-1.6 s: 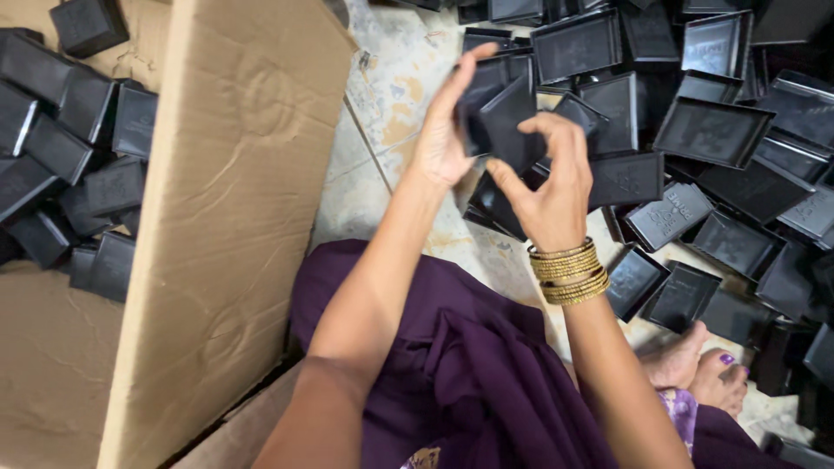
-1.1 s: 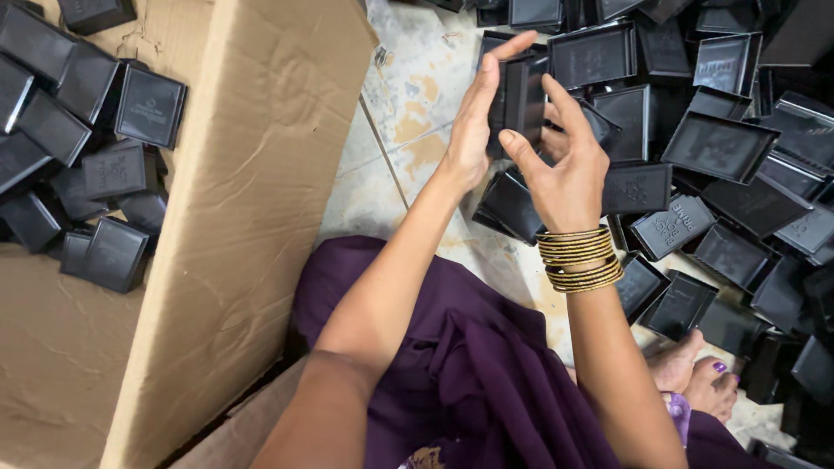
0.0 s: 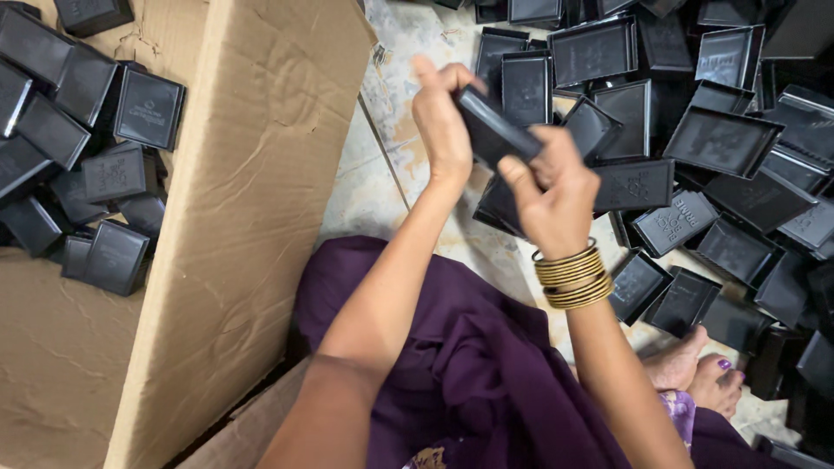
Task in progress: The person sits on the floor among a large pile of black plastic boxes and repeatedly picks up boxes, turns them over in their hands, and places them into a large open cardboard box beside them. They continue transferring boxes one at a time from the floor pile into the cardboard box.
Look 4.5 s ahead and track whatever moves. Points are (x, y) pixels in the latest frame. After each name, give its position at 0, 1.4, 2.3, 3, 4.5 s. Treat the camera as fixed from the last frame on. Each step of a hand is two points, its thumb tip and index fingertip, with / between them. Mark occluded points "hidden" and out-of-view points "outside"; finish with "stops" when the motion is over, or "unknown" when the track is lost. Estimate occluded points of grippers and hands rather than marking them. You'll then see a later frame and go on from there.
black plastic box with embossed lid: (498, 128) (88, 215) stops
black plastic box lid: hidden (622, 59) (544, 84) (516, 94) hidden
left hand: (411, 61)/(472, 92) (487, 55)/(528, 64) (513, 61)/(532, 44) (464, 53)/(512, 31) (404, 76)/(421, 69)
right hand: (504, 146)/(528, 119) (642, 105)/(646, 80) (522, 113)/(555, 87) (499, 135)/(551, 65) (504, 43)/(503, 23)

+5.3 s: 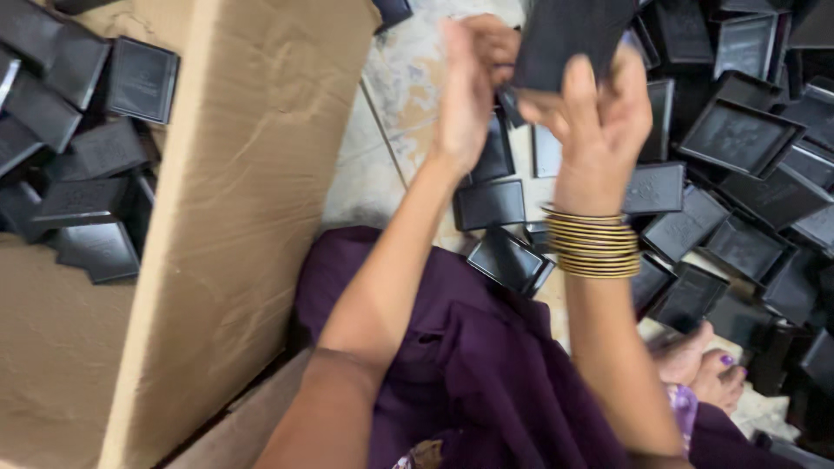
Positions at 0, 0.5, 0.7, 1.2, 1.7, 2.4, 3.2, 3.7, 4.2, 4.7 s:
ribbed black plastic box base: hidden (527, 77) (504, 64) (432, 50) (475, 72) (489, 75) (485, 107) (102, 246) stops
black plastic box lid: hidden (495, 58) (496, 56) (497, 52) (521, 64) (506, 75) (488, 101) hidden hidden hidden
left hand: (451, 30)/(502, 29) (413, 41)/(428, 38) (501, 38)/(489, 25) (386, 21)/(430, 16) (500, 48)/(499, 12) (458, 37)/(494, 9) (419, 41)/(446, 62) (403, 58)/(414, 47) (423, 50)/(392, 13) (513, 118)/(523, 94)
right hand: (575, 57)/(574, 35) (518, 121)/(532, 113) (520, 107)/(522, 104) (479, 90)/(495, 73) (527, 82)/(550, 56) (481, 119)/(522, 49) (478, 132)/(490, 91) unknown

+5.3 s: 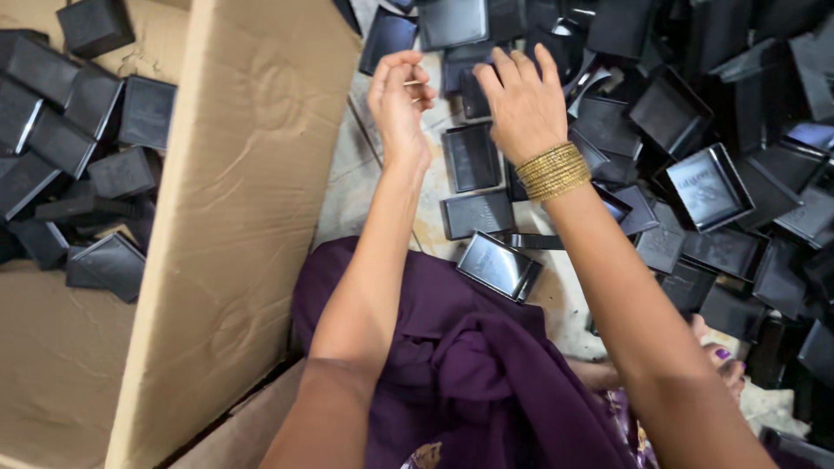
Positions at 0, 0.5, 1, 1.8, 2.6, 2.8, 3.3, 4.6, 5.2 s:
ribbed black plastic box base: (480, 91) (448, 76) (411, 84) (459, 93) (460, 96) (457, 90) (442, 127) (31, 238) (31, 238)
black plastic box lid: hidden hidden (499, 52) (485, 86) (484, 91) (481, 89) (446, 143) hidden hidden
left hand: (406, 66)/(417, 60) (423, 36)/(452, 20) (373, 43)/(415, 26) (440, 50)/(485, 29) (437, 54)/(485, 30) (432, 59)/(483, 28) (371, 63)/(422, 112) (377, 79)/(403, 75) (394, 78)/(408, 70)
right hand: (496, 111)/(485, 70) (499, 29)/(504, 31) (512, 72)/(516, 55) (472, 130)/(515, 55) (469, 132)/(509, 53) (462, 144)/(504, 59) (450, 166)/(465, 127) (435, 30)/outside (463, 136)/(504, 97)

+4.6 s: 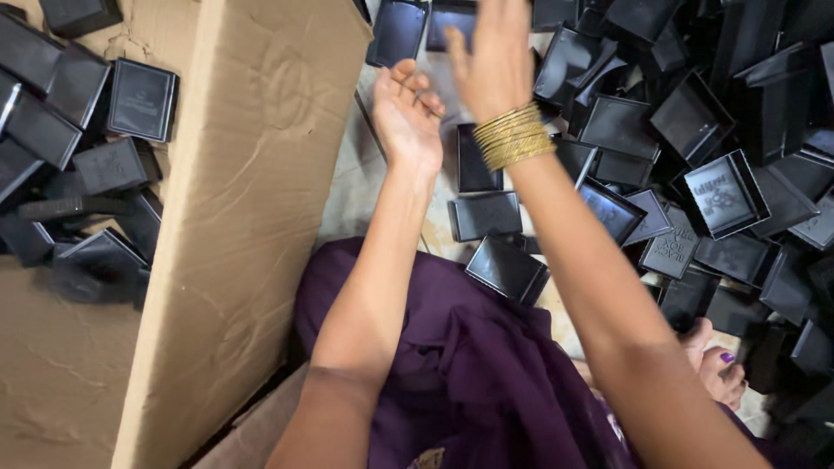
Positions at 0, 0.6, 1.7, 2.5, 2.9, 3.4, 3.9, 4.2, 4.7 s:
ribbed black plastic box base: hidden (470, 88) (497, 105) (487, 95) (493, 99) (488, 97) (459, 126) (510, 97) (120, 272)
black plastic box lid: hidden (514, 56) (545, 92) (510, 97) (515, 90) (494, 90) (458, 138) (508, 96) hidden
left hand: (382, 70)/(409, 67) (400, 69)/(413, 61) (484, 50)/(536, 41) (462, 48)/(508, 21) (465, 52)/(500, 24) (436, 48)/(474, 26) (393, 50)/(431, 109) (380, 55)/(436, 62) (398, 49)/(428, 49)
right hand: (446, 21)/outside (469, 131)/(513, 92) (518, 118)/(585, 63) (492, 131)/(540, 59) (491, 128)/(538, 58) (481, 136)/(528, 68) (475, 163)/(491, 138) (517, 113)/(531, 82) unknown

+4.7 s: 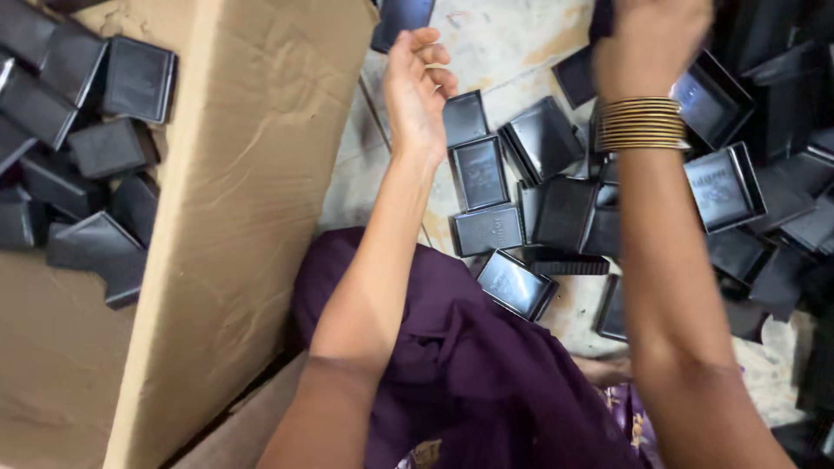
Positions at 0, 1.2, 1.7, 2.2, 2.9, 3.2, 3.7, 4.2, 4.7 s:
ribbed black plastic box base: hidden (420, 54) (459, 56) (477, 63) (491, 66) (465, 105) (482, 41) (89, 227) hidden
black plastic box lid: hidden (519, 69) (538, 36) (502, 55) (495, 62) (463, 120) (482, 41) (89, 227) hidden
black plastic box base: (480, 173) (480, 173) (480, 173) (480, 173) (480, 173) (480, 173) (480, 173) (474, 166) (476, 70)
left hand: (405, 34)/(435, 35) (373, 18)/(416, 9) (421, 19)/outside (452, 27)/(485, 3) (435, 27)/(473, 15) (405, 39)/(434, 74) (373, 45)/(411, 17) (423, 31)/(450, 33) (472, 27)/(494, 40)

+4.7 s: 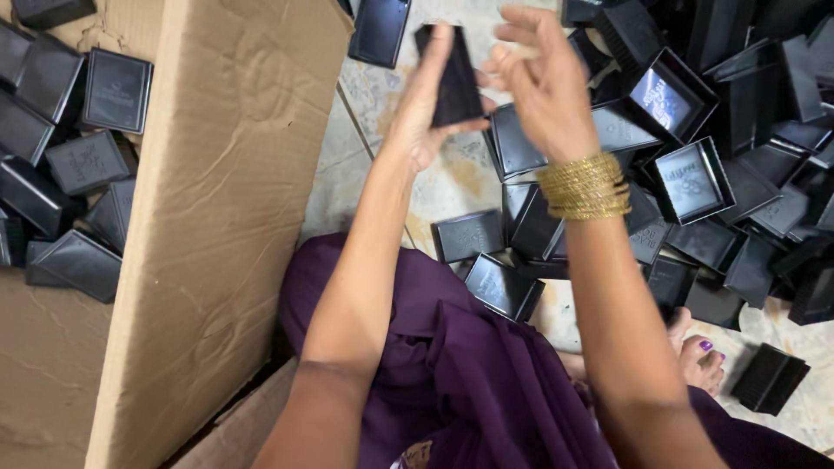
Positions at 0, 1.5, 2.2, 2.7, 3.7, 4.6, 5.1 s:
black plastic box base: (452, 76) (429, 69) (450, 77) (463, 92) hidden hidden hidden
black plastic box lid: hidden (454, 56) (451, 75) (465, 89) hidden hidden hidden
ribbed black plastic box base: hidden hidden hidden hidden hidden (479, 119) (465, 71)
black plastic box lid: hidden hidden hidden hidden hidden (521, 88) (591, 104)
left hand: (445, 34)/(469, 46) (390, 29)/(434, 19) (384, 33)/(416, 28) (433, 36)/(438, 55) (394, 50)/(413, 45) (470, 73)/(489, 47) (444, 41)/(474, 34)
right hand: (499, 65)/(520, 38) (460, 75)/(484, 10) (447, 117)/(475, 60) (463, 127)/(473, 89) (324, 123)/(330, 36) (513, 123)/(530, 65) (597, 104)/(612, 57)

